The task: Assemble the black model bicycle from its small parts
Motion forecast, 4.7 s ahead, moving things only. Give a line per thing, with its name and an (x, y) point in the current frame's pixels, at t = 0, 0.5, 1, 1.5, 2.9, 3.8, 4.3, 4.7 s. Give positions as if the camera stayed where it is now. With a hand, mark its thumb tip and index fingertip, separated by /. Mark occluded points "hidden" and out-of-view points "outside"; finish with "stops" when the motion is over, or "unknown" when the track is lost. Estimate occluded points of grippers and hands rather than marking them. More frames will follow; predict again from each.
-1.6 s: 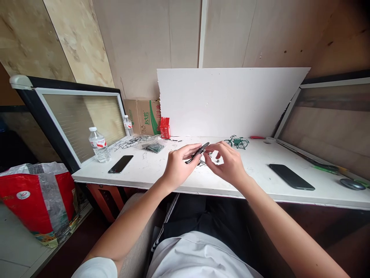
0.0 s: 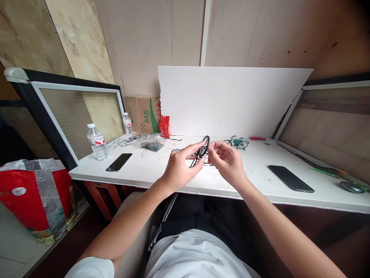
partly assembled black model bicycle: (202, 152) (198, 152) (197, 153) (199, 153) (203, 161) (208, 161) (206, 156) (209, 159)
left hand: (204, 160)/(207, 142) (199, 155)/(204, 142) (201, 155)/(205, 143) (202, 157)/(206, 143) (206, 159)/(207, 143) (208, 166)/(207, 143) (203, 164)/(208, 145) (207, 168)/(207, 143)
right hand: (208, 148)/(208, 149) (206, 149)/(206, 157) (207, 155)/(205, 154) (204, 153)/(206, 155) (210, 151)/(209, 151) (211, 150)/(209, 152) (212, 146)/(208, 154) (212, 153)/(209, 156)

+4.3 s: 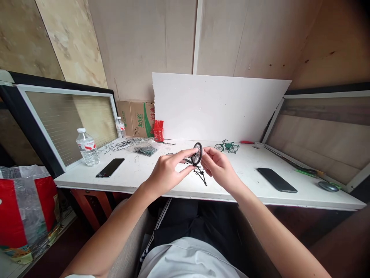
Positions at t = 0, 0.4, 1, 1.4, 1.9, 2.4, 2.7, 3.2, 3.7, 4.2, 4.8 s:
partly assembled black model bicycle: (197, 161) (200, 163) (199, 167) (199, 169) (199, 174) (199, 172) (199, 172) (198, 170) (196, 168) (195, 165) (199, 174)
left hand: (194, 168)/(198, 150) (198, 172)/(197, 148) (199, 177)/(197, 144) (198, 180)/(197, 145) (197, 179)/(196, 149) (197, 179)/(198, 148) (197, 179)/(198, 149) (197, 178)/(197, 148) (194, 174)/(199, 149) (191, 169)/(203, 152) (197, 177)/(198, 148)
right hand: (202, 151)/(199, 158) (202, 157)/(200, 160) (202, 161)/(199, 162) (204, 164)/(200, 163) (202, 163)/(198, 163) (203, 163)/(199, 163) (203, 163)/(199, 163) (202, 162)/(200, 163) (199, 160)/(198, 164) (198, 159)/(198, 166) (201, 162)/(199, 162)

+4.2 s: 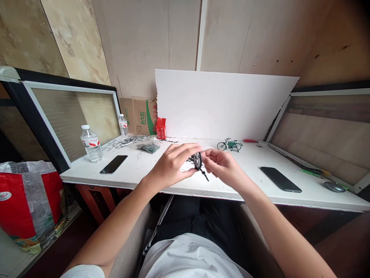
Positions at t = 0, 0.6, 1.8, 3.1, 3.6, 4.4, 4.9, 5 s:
partly assembled black model bicycle: (198, 163) (203, 172) (203, 169) (197, 161) (200, 166) (201, 171) stops
left hand: (195, 167)/(207, 150) (201, 175)/(202, 146) (202, 175)/(202, 143) (191, 162)/(206, 152) (198, 172)/(200, 145) stops

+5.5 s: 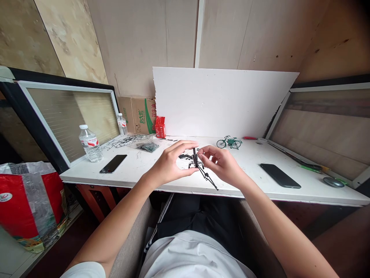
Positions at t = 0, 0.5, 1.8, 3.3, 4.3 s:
partly assembled black model bicycle: (199, 165) (198, 163) (200, 166) (199, 164) (189, 213)
left hand: (197, 169)/(202, 146) (196, 166)/(205, 149) (197, 169)/(198, 142) (197, 167)/(203, 147) (190, 160)/(197, 149)
right hand: (200, 155)/(199, 158) (200, 155)/(200, 160) (201, 157)/(199, 157) (200, 157)/(200, 158) (193, 162)/(191, 161)

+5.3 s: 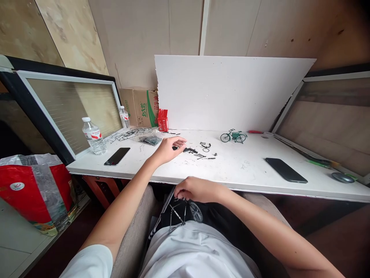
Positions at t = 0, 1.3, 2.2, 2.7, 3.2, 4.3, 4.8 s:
partly assembled black model bicycle: (185, 212) (198, 145) (199, 140) (204, 142) (194, 147) (182, 152) (182, 152)
left hand: (186, 146)/(187, 143) (190, 140)/(188, 140) (189, 142)/(190, 139) (189, 144)/(187, 142) (199, 155)/(200, 153) (178, 148)/(177, 151) (177, 147)/(176, 150)
right hand: (183, 195)/(177, 200) (218, 134)/(210, 127) (214, 137)/(212, 146) (210, 139)/(211, 143) (192, 157)/(189, 155) (209, 156)/(207, 152) (208, 156)/(208, 152)

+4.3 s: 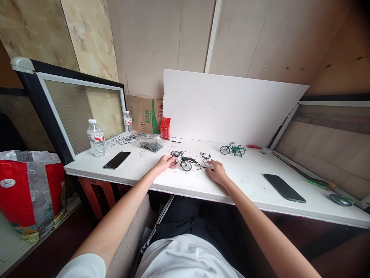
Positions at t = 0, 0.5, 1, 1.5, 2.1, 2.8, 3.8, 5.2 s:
right hand: (208, 167)/(207, 163) (207, 167)/(207, 163) (206, 168)/(206, 165) (206, 168)/(206, 166) (207, 168)/(205, 167) (206, 168)/(203, 165) (202, 169)/(201, 169) (203, 169)/(203, 164)

